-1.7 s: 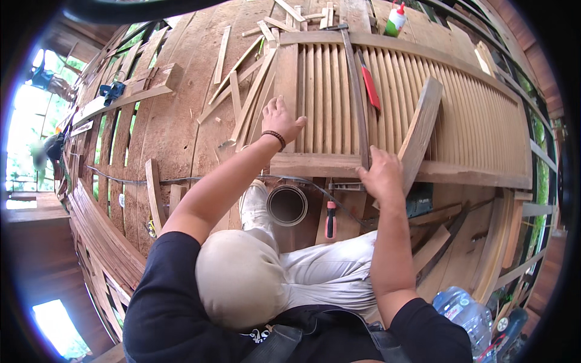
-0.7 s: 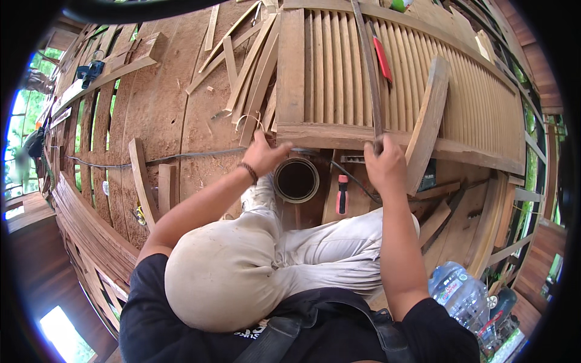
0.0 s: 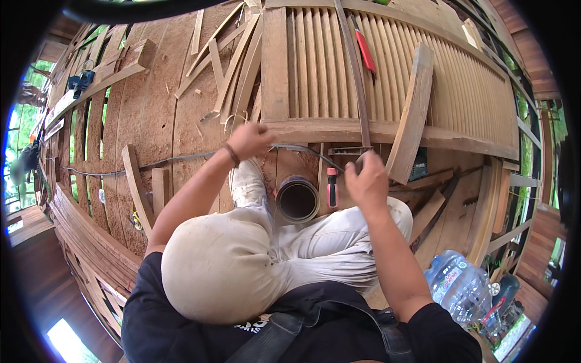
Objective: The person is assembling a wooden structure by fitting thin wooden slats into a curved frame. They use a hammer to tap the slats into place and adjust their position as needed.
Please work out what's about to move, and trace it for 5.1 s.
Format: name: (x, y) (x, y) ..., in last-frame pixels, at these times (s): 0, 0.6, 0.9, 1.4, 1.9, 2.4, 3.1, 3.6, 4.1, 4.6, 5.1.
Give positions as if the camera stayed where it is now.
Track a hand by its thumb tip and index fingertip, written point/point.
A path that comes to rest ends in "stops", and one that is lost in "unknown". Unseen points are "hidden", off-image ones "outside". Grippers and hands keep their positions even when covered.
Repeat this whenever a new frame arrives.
left hand: (276, 134)/(267, 142) (268, 78)/(264, 97) stops
right hand: (349, 166)/(362, 158) (329, 178)/(336, 173) (329, 177)/(334, 174) (324, 173)/(334, 174) (322, 171)/(330, 172) (319, 171)/(329, 172) (325, 178)/(333, 176) (326, 186)/(334, 183) stops

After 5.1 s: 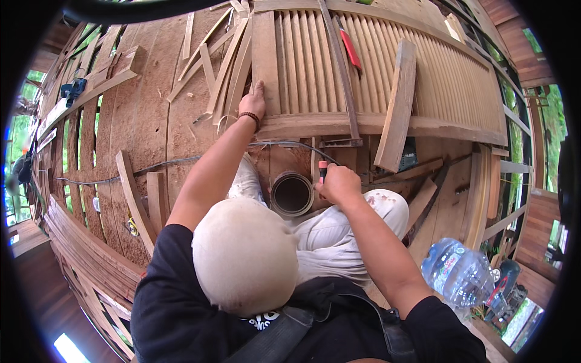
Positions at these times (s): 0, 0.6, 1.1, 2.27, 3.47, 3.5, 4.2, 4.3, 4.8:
long metal bar clamp with red-black handle: (345, 74) (340, 66) (332, 64) (311, 64) (315, 68) (314, 67) (306, 59) (315, 57) (318, 62)
open tin can: (291, 192) (291, 192) (289, 192) (282, 205) stops
left hand: (259, 79)/(256, 100) (258, 105)/(248, 115) (288, 184)/(269, 155) (310, 165)/(312, 165) (313, 184)/(309, 180) (313, 184)/(309, 180) (308, 175)/(309, 171) stops
right hand: (318, 182)/(330, 176) (343, 91)/(351, 93) (334, 87)/(333, 89) (311, 85)/(311, 89) (316, 85)/(316, 89) (315, 85)/(315, 89) (307, 83)/(307, 86) (314, 81)/(313, 83) (319, 82)/(319, 85)

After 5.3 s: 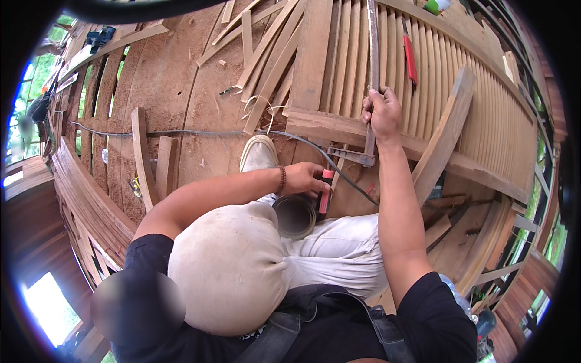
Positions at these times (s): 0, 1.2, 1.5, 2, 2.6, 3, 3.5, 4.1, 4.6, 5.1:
open tin can: (294, 216) (278, 190) (194, 120) (186, 125) stops
left hand: (329, 189)/(331, 184) (260, 171)/(287, 165) (178, 117)/(182, 111) (276, 97)/(274, 101) (310, 92)/(293, 105) (309, 92)/(292, 101) (317, 93)/(291, 98) (311, 95)/(294, 97) (310, 96)/(291, 95) (306, 97)/(288, 97)

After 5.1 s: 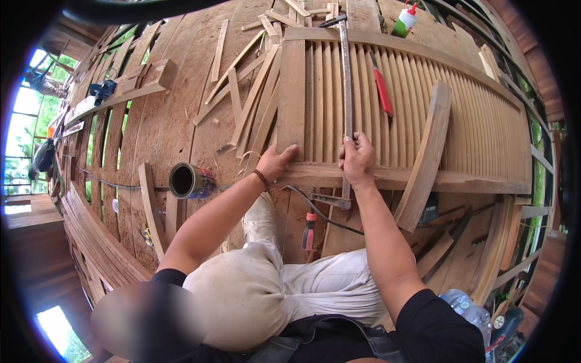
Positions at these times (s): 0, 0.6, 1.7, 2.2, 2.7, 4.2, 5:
wide flat wooden end rail: (291, 98) (291, 98) (298, 105) (306, 111) (309, 111) (302, 115) (302, 114)
left hand: (294, 147)/(280, 147) (298, 146)/(278, 146) (286, 85)/(290, 100) (297, 95)/(297, 113) (300, 97)/(299, 111) (298, 111)/(300, 116) (285, 129)/(307, 145)
right hand: (346, 136)/(343, 137) (355, 135)/(352, 141) (312, 126)/(320, 126) (317, 127)/(323, 128) (319, 135)/(325, 136) (318, 175)/(318, 164) (314, 167)/(318, 169)

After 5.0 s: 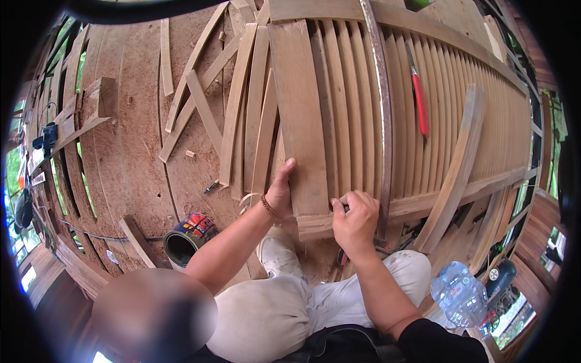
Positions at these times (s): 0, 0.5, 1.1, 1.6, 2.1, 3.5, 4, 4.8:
wide flat wooden end rail: (300, 116) (299, 114) (295, 115) (276, 110) (261, 109) (295, 119) (301, 120) (295, 115)
left hand: (290, 157)/(315, 161) (309, 171)/(314, 166) (302, 168)/(311, 170) (282, 158)/(296, 159) (274, 166)/(291, 166) (306, 181)/(307, 175) (312, 182)/(312, 172) (303, 183)/(306, 172)
right hand: (334, 202)/(341, 207) (335, 199)/(342, 203) (329, 197)/(336, 199) (329, 188)/(331, 185) (313, 200)/(323, 188) (346, 205)/(346, 202) (338, 211)/(336, 201) (337, 210)/(336, 200)

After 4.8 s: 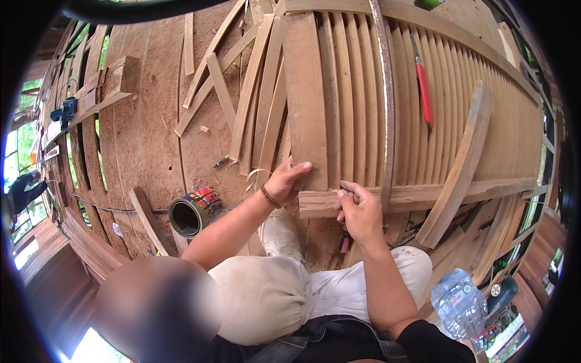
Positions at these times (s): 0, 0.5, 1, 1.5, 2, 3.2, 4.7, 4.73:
wide flat wooden end rail: (306, 100) (305, 100) (303, 101) (298, 102) (297, 104) (298, 91) stops
left hand: (309, 163)/(314, 156) (307, 164)/(311, 158) (303, 160)/(313, 157) (304, 161)/(307, 156) (299, 164)/(300, 154) (338, 86)/(324, 89) (340, 86)/(325, 86) (341, 84)/(325, 84)
right hand: (340, 192)/(341, 184) (338, 193)/(340, 186) (338, 192)/(340, 183) (340, 191)/(340, 183) (342, 192)/(340, 183) (333, 172)/(344, 159) (339, 171)/(345, 151) (342, 169)/(346, 150)

